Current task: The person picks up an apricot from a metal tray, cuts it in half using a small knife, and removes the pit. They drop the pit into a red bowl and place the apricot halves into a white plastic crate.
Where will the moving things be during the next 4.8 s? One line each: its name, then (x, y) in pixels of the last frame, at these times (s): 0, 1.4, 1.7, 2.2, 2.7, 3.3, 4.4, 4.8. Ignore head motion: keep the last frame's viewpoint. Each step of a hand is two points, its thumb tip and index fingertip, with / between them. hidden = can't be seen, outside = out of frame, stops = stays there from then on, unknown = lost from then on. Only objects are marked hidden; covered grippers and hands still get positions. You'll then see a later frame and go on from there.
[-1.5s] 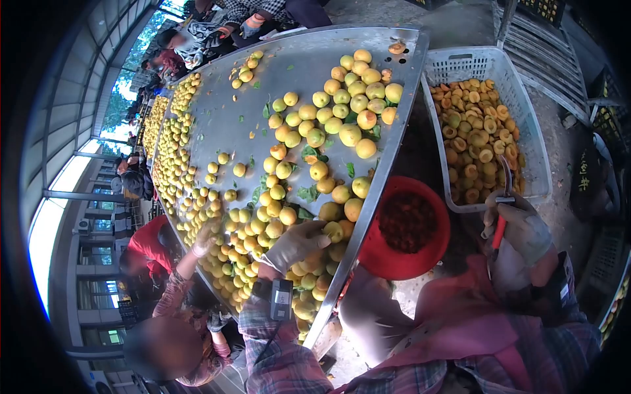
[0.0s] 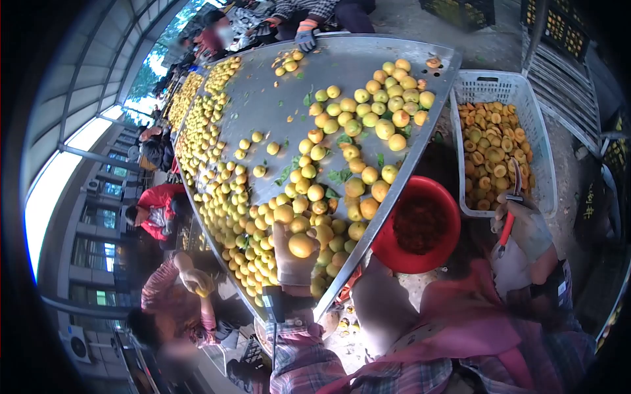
red-handled curved knife: (513, 205) (357, 348) (370, 343) (405, 318) (420, 321) (434, 333) (447, 335) (447, 338)
yellow apricot: (301, 245) (342, 348) (356, 343) (385, 321) (397, 332) (393, 332) (403, 335) (408, 331)
yellow-green apricot: hidden (321, 337) (301, 351) hidden hidden hidden hidden hidden
left hand: (296, 230)/(297, 213) (323, 346)/(313, 327) (302, 358)/(301, 347) (253, 367)/(250, 365) (404, 350)/(398, 313) (377, 346)/(397, 310) (380, 347)/(409, 313) (390, 348)/(409, 308)
right hand: (511, 201)/(503, 197) (344, 354)/(337, 335) (358, 341)/(350, 332) (391, 316)/(381, 312) (404, 326)/(404, 327) (434, 345)/(429, 323) (437, 346)/(437, 329) (442, 340)/(431, 345)

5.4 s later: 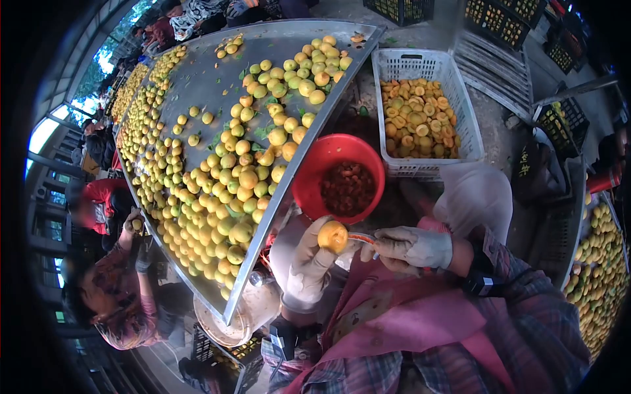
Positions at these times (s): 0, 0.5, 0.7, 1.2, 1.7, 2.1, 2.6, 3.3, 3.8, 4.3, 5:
red-handled curved knife: (383, 245) (383, 237) (384, 238) (385, 239) (392, 238) (409, 235) (414, 219) (374, 230) (366, 229) (359, 226) (357, 229)
yellow apricot: (332, 236) (335, 227) (336, 229) (338, 222) (346, 216) (366, 218) (343, 227) (345, 223) (344, 225) (340, 222) (338, 221)
left hand: (329, 256)/(331, 216) (343, 244)/(325, 214) (327, 241)/(326, 209) (347, 236)/(328, 209) (359, 227)/(335, 205) (377, 226)/(356, 207) (339, 238)/(337, 212) (348, 232)/(344, 209) (342, 227)/(348, 210) (326, 223)/(349, 210) (319, 224)/(345, 210)
right hand: (375, 245)/(369, 262) (378, 233)/(368, 254) (379, 233)/(371, 254) (380, 234)/(374, 257) (389, 223)/(396, 255) (411, 219)/(394, 243) (403, 215)/(395, 226) (372, 245)/(367, 206) (363, 241)/(358, 202) (353, 239)/(350, 201) (350, 240)/(349, 201)

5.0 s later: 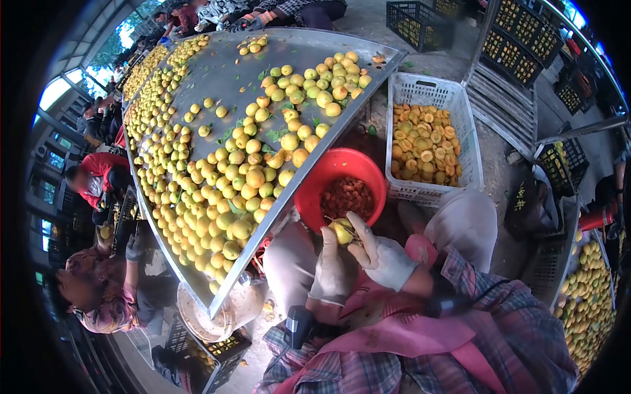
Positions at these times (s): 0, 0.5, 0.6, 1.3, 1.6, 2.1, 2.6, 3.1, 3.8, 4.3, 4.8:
red-handled curved knife: (359, 239) (354, 240) (355, 240) (354, 241) (354, 240) (355, 246) (354, 254) (354, 247) (353, 244) (353, 246) (364, 257)
yellow apricot: (342, 230) (334, 236) (336, 236) (334, 235) (335, 234) (338, 240) (335, 248) (335, 244) (329, 237) (335, 238) (342, 253)
left hand: (323, 231)/(350, 221) (333, 243)/(344, 224) (329, 239)/(347, 225) (338, 239)/(336, 222) (336, 236)/(346, 229) (348, 240)/(347, 237) (343, 245)/(346, 246) (344, 246)/(346, 238) (325, 237)/(338, 226) (332, 239)/(345, 233) (354, 256)/(351, 247)
right hand: (351, 250)/(355, 212) (346, 253)/(347, 217) (347, 253)/(348, 217) (348, 251)/(346, 218) (348, 253)/(346, 220) (351, 255)/(349, 224) (352, 264)/(341, 252) (350, 255)/(343, 230) (349, 260)/(345, 223) (348, 257)/(346, 221) (351, 273)/(333, 235)

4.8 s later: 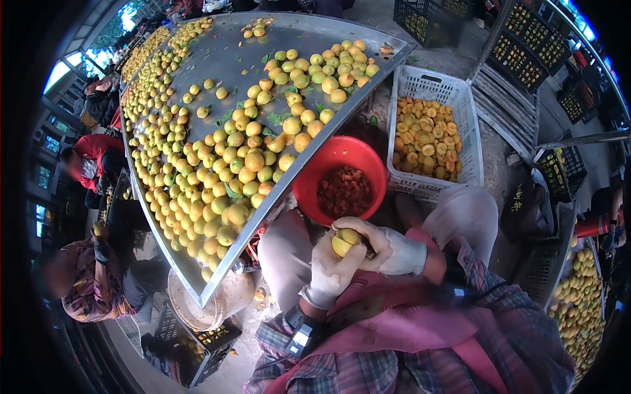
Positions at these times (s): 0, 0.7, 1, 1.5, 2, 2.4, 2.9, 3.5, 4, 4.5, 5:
red-handled curved knife: (369, 247) (382, 273) (378, 260) (434, 198) (405, 234) (387, 230) (383, 239) (377, 244) (375, 242) (395, 215) (374, 240)
yellow apricot: (346, 242) (360, 271) (357, 271) (349, 237) (347, 233) (358, 239) (360, 248) (358, 256) (353, 245) (352, 245) (355, 258)
apricot half: hidden hidden (376, 252) (429, 152) hidden hidden hidden hidden hidden hidden hidden
left hand: (358, 246)/(354, 237) (374, 281)/(362, 262) (373, 284)/(369, 263) (359, 244)/(355, 228) (355, 249)/(343, 212) (367, 251)/(356, 219) (380, 266)/(367, 231) (372, 262)/(359, 236) (352, 248)/(358, 236) (346, 254)/(353, 225) (365, 277)/(361, 240)
right hand: (354, 263)/(338, 223) (370, 280)/(348, 256) (367, 269)/(354, 248) (415, 168)/(428, 142) (389, 217)/(385, 199) (370, 220)/(363, 226) (367, 238)/(361, 233) (365, 244)/(351, 227) (363, 242)/(353, 222) (389, 209)/(371, 201) (377, 242)/(362, 215)

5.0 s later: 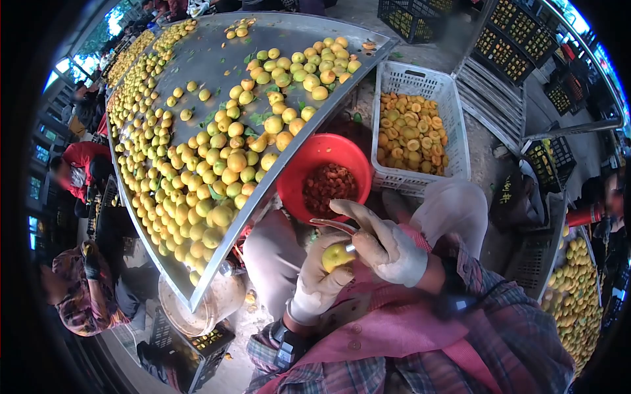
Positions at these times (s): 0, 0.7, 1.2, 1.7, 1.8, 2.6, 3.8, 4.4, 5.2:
red-handled curved knife: (357, 236) (363, 241) (363, 247) (357, 256) (357, 256) (355, 244) (356, 257) (357, 252) (366, 236)
yellow apricot: (338, 256) (334, 258) (316, 256) (323, 257) (323, 257) (330, 252) (335, 263) (337, 258) (342, 259)
left hand: (348, 275)/(344, 237) (350, 276)/(344, 241) (279, 254)/(328, 240) (283, 243)/(331, 240) (284, 243)/(332, 240) (337, 261)/(339, 236) (351, 278)/(352, 266) (344, 258)/(344, 250) (370, 278)/(338, 238)
right hand: (360, 239)/(343, 212) (351, 255)/(344, 207) (363, 252)/(356, 248) (350, 268)/(352, 252) (349, 269)/(350, 251) (351, 258)/(344, 238) (350, 278)/(336, 262) (351, 267)/(345, 259) (349, 237)/(348, 240)

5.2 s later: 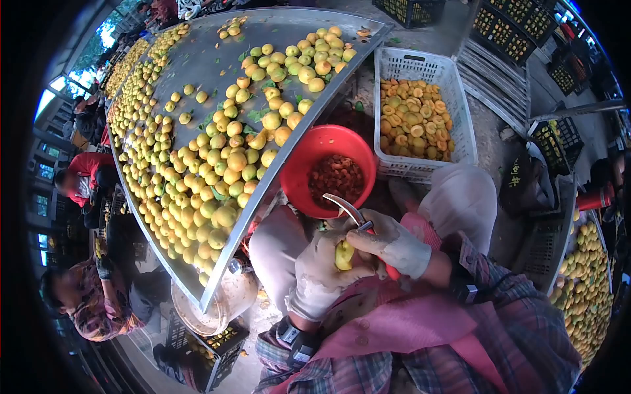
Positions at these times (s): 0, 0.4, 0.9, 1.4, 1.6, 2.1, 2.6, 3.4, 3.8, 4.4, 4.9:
red-handled curved knife: (367, 230) (360, 236) (357, 234) (354, 233) (355, 232) (355, 231) (420, 163) (412, 193) (400, 216) (387, 234) (379, 221)
yellow apricot: (344, 255) (343, 258) (342, 255) (335, 244) (338, 240) (340, 245) (329, 233) (342, 239) (343, 248) (344, 252) (352, 258)
left hand: (374, 273)/(339, 234) (369, 268)/(343, 237) (367, 261)/(339, 236) (339, 239)/(336, 232) (333, 235)/(338, 231) (310, 229)/(332, 226) (307, 230)/(324, 212) (348, 245)/(346, 224) (364, 255)/(360, 242) (366, 253)/(355, 241) (374, 269)/(373, 250)
right hand: (349, 232)/(350, 235) (341, 243)/(337, 232) (338, 231)/(336, 239) (338, 228)/(337, 229) (339, 227)/(339, 227) (339, 229)/(342, 225) (414, 137)/(406, 142) (377, 204)/(373, 216) (366, 208)/(370, 230) (361, 234)/(360, 246) (352, 233)/(347, 240)

